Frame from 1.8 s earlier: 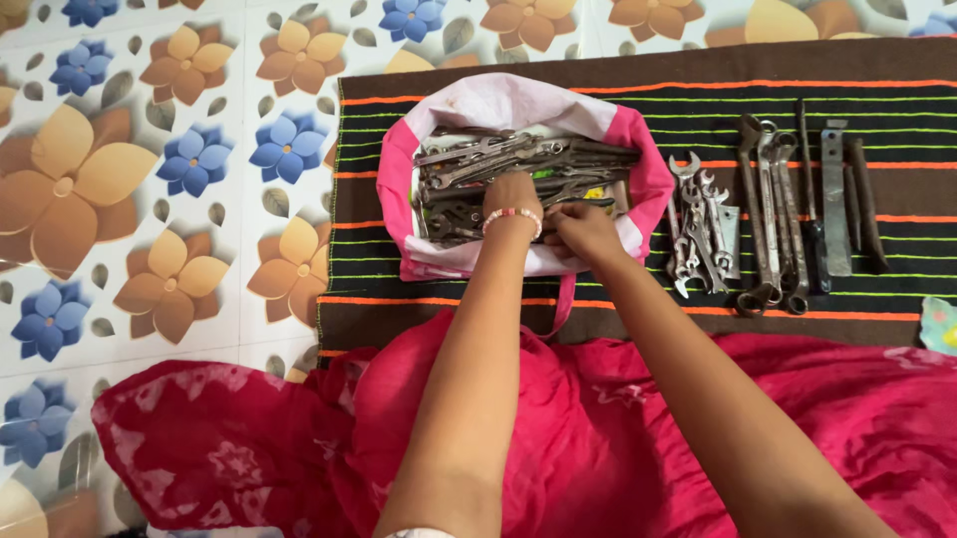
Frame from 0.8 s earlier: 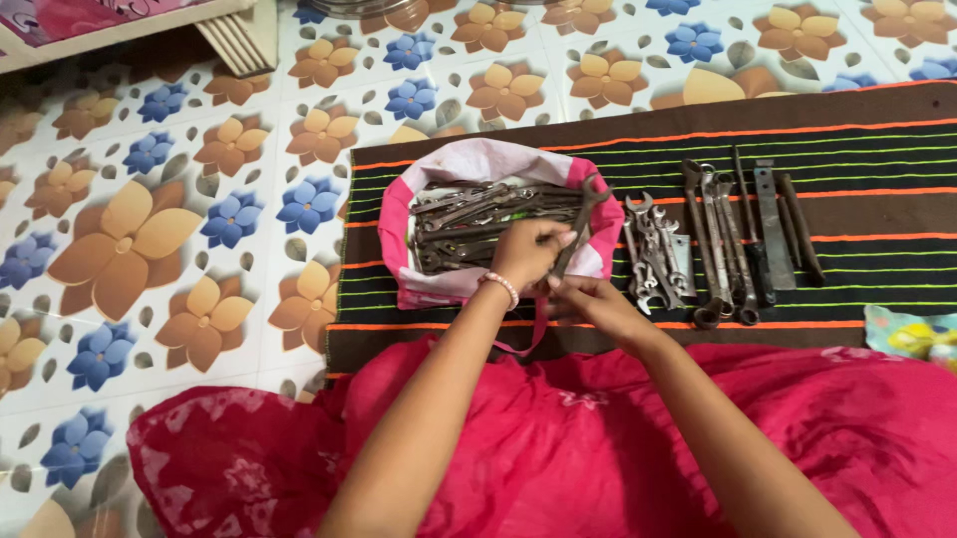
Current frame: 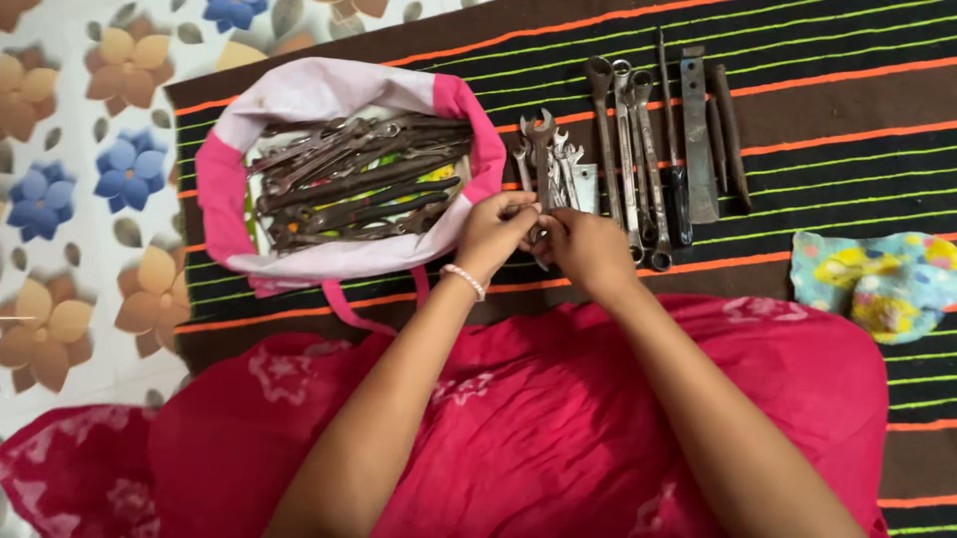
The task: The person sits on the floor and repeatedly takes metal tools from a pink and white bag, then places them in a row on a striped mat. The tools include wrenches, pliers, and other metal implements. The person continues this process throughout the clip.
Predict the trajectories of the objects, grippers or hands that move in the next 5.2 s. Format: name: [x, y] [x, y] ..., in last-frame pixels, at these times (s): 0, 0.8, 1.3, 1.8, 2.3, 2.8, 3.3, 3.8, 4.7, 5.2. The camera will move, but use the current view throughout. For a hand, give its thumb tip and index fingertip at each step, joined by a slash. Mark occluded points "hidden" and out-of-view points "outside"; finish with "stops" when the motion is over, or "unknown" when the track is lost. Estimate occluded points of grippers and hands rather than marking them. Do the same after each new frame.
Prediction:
black-handled water pump pliers: [366, 214] [366, 214] hidden hidden hidden hidden [405, 200] [511, 177] [796, 104] [770, 104]
left hand: [539, 205]/[539, 197] [541, 205]/[539, 196] [538, 230]/[527, 211] [443, 195]/[420, 178] [370, 166]/[363, 162] [398, 187]/[401, 182] [403, 201]/[398, 193] [468, 184]/[467, 178] [784, 131]/[785, 141] [759, 148]/[768, 160]
right hand: [545, 216]/[551, 224] [554, 211]/[563, 224] [570, 208]/[596, 193] [554, 204]/[572, 197] [409, 193]/[415, 174] [413, 205]/[413, 175] [420, 214]/[427, 180] [557, 199]/[585, 190] [812, 139]/[815, 177] [796, 175]/[796, 176]

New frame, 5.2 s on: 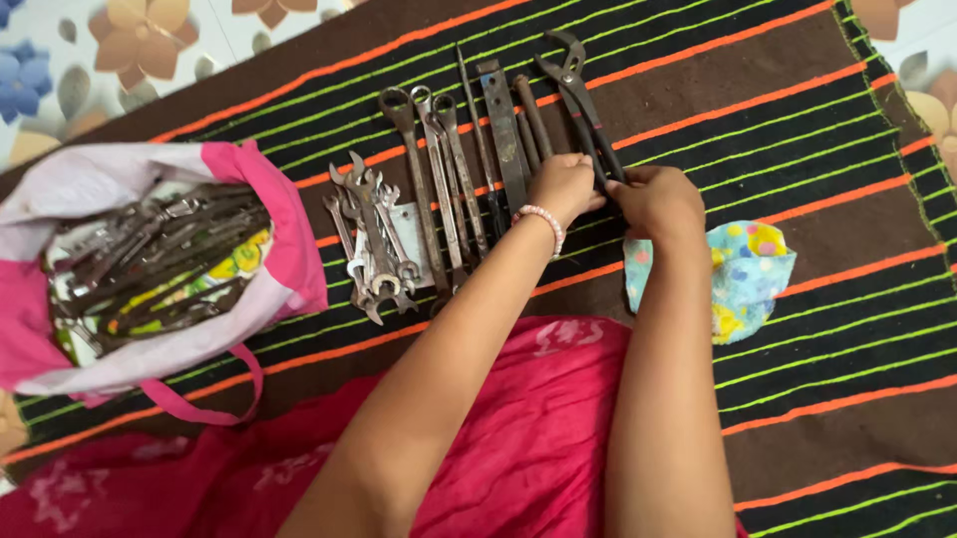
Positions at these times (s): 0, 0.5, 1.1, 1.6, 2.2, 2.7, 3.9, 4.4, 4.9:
black-handled water pump pliers: [583, 115] [608, 128] stops
small silver wrench: hidden hidden hidden hidden hidden [288, 285] [355, 232] [349, 214] hidden
left hand: [589, 157]/[604, 167] [454, 195]/[456, 192] [85, 247]/[97, 245] [203, 256]/[211, 250] [212, 289]/[197, 262] [284, 296]/[290, 290] [374, 245]/[358, 224] [367, 237]/[355, 230] [259, 272]/[258, 252]
right hand: [612, 187]/[620, 185] [593, 160]/[599, 145] [285, 230]/[304, 219] [228, 280]/[233, 263] [216, 268]/[214, 256] [303, 275]/[310, 264] [366, 244]/[360, 231] [374, 238]/[376, 226] [331, 291]/[327, 278]

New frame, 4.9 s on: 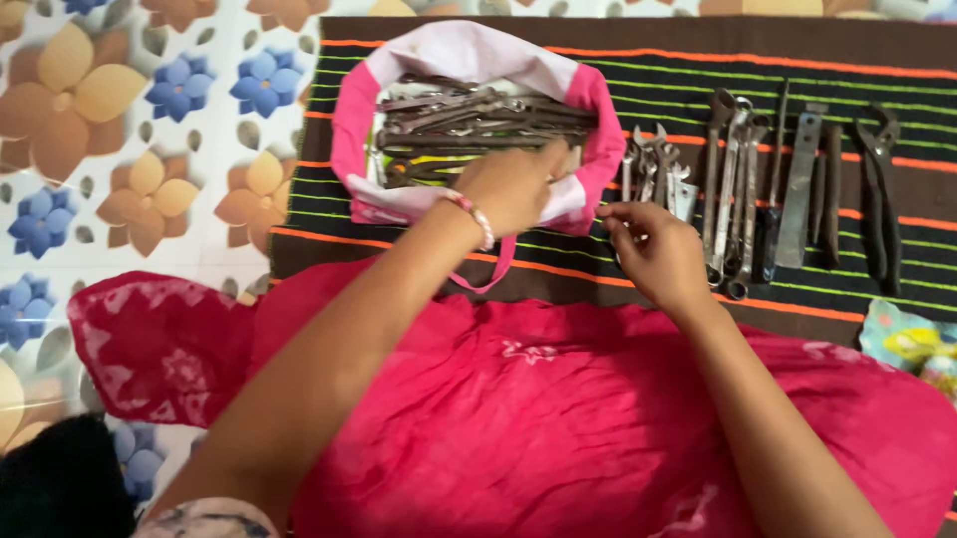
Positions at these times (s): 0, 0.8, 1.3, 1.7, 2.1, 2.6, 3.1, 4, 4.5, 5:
dark double open-end wrench: hidden [497, 180] [497, 183] [564, 209] [666, 219] [648, 201] [648, 193] [661, 191] hidden hidden
left hand: [544, 182]/[551, 165] [472, 159]/[475, 160] [480, 177]/[475, 170] [539, 208]/[538, 201] [662, 223]/[650, 219] [631, 210]/[631, 206] [628, 200]/[629, 197] [625, 197]/[625, 201] [437, 82]/[431, 80] [454, 122]/[458, 119]
right hand: [610, 221]/[605, 210] [494, 191]/[499, 169] [507, 193]/[509, 175] [611, 210]/[610, 195] [680, 248]/[669, 241] [652, 211]/[662, 195] [655, 214]/[668, 191] [656, 221]/[668, 215] [596, 169]/[606, 166] [502, 166]/[506, 157]

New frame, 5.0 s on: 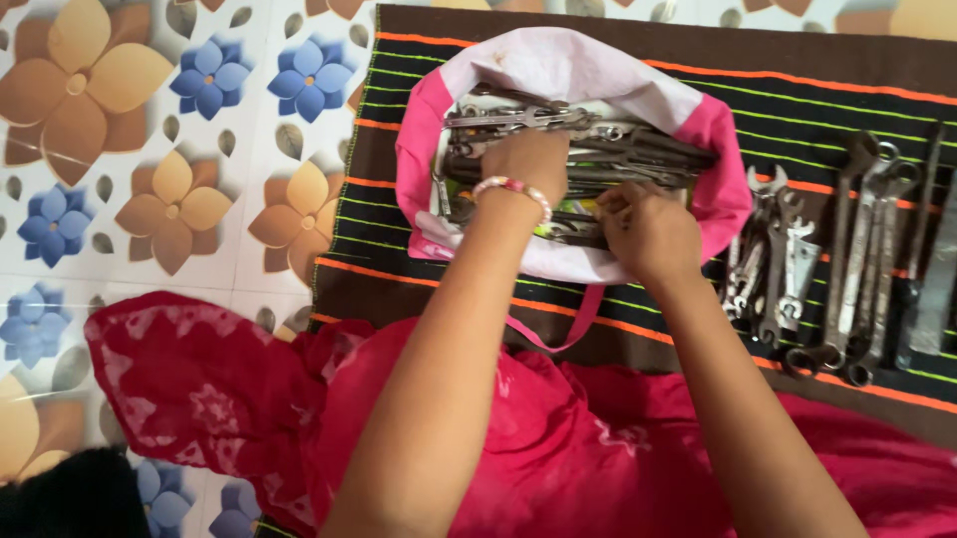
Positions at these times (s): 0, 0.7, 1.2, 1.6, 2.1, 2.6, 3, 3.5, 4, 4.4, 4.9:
dark iron pincers: [565, 218] [565, 218] [595, 215] [666, 250] [748, 342] [844, 352] [938, 278] outside outside outside outside
left hand: [552, 156]/[555, 151] [535, 193]/[530, 160] [574, 181]/[569, 201] [636, 226]/[637, 219] [763, 367]/[762, 357] [929, 345]/outside [890, 342]/[869, 336] outside/[954, 331] outside outside outside
right hand: [602, 214]/[607, 203] [608, 215]/[607, 207] [658, 240]/[657, 232] [713, 287]/[797, 251] [740, 367]/[756, 302] [815, 333]/[774, 320] outside/[915, 295] outside outside outside outside

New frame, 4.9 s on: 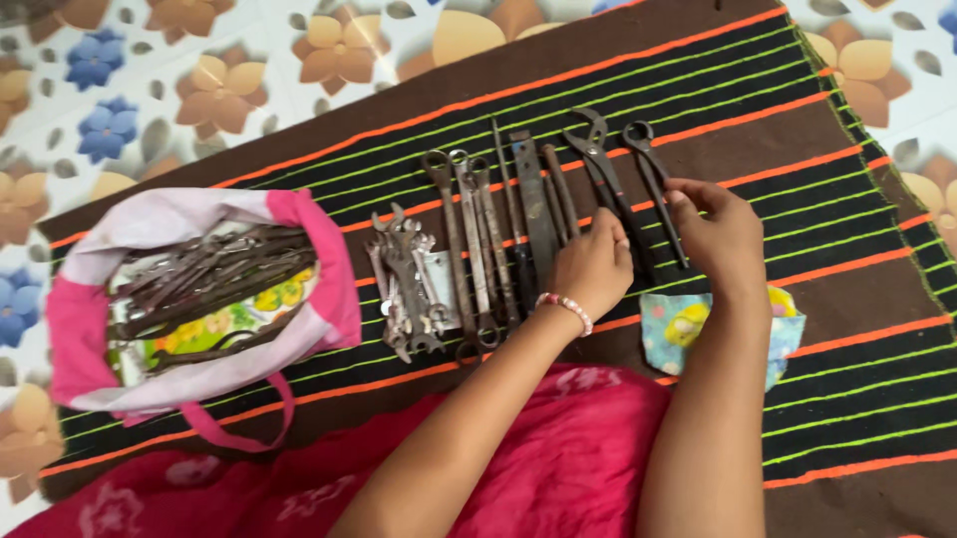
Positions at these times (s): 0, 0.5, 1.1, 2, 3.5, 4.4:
short steel wrench: hidden hidden hidden [272, 315] [396, 270] hidden
left hand: [623, 242]/[614, 232] [371, 290]/[356, 276] [127, 280]/[103, 273] [268, 319]/[262, 300] [392, 296]/[403, 296] [235, 298]/[229, 291]
right hand: [677, 198]/[677, 186] [356, 293]/[348, 260] [286, 318]/[288, 294] [273, 325]/[269, 313] [400, 305]/[414, 281] [407, 283]/[415, 270]

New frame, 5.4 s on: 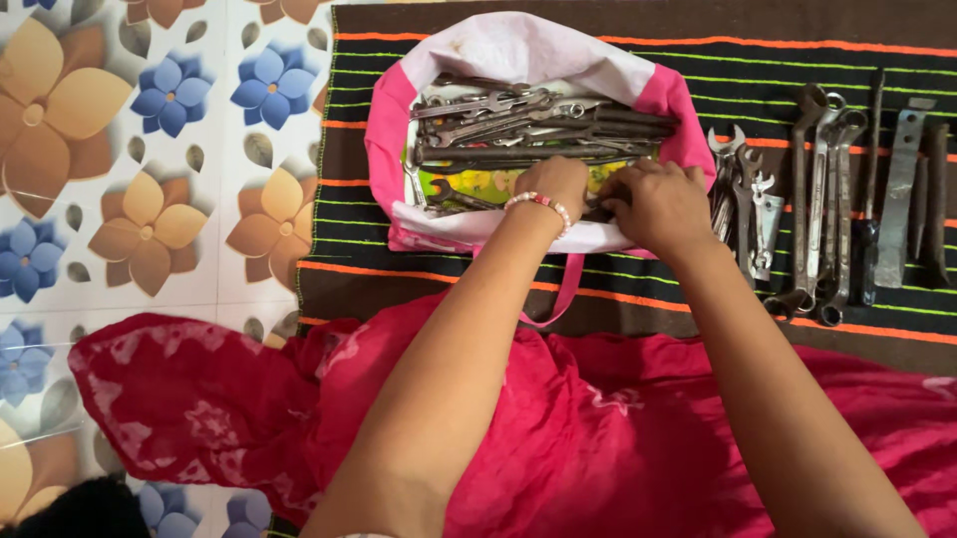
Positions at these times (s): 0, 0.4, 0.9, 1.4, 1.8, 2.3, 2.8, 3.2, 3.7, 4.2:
rusty brown wrench: [595, 206] [595, 199] [592, 209] [595, 211] [594, 215] [671, 161] [775, 217] [752, 199] [754, 207] [752, 207]
left hand: [576, 200]/[573, 190] [588, 217]/[571, 204] [588, 226]/[572, 209] [587, 227]/[570, 207] [578, 209]/[576, 200] [659, 141]/[653, 127] [704, 233]/[700, 228] [757, 265]/[747, 237] [752, 264]/[740, 239] [752, 256]/[736, 241]
right hand: [615, 205]/[615, 191] [608, 216]/[615, 184] [604, 226]/[611, 203] [612, 212]/[616, 201] [609, 215]/[614, 207] [686, 175]/[674, 172] [804, 241]/[776, 238] [756, 224]/[751, 209] [742, 246]/[748, 226] [745, 243]/[757, 218]

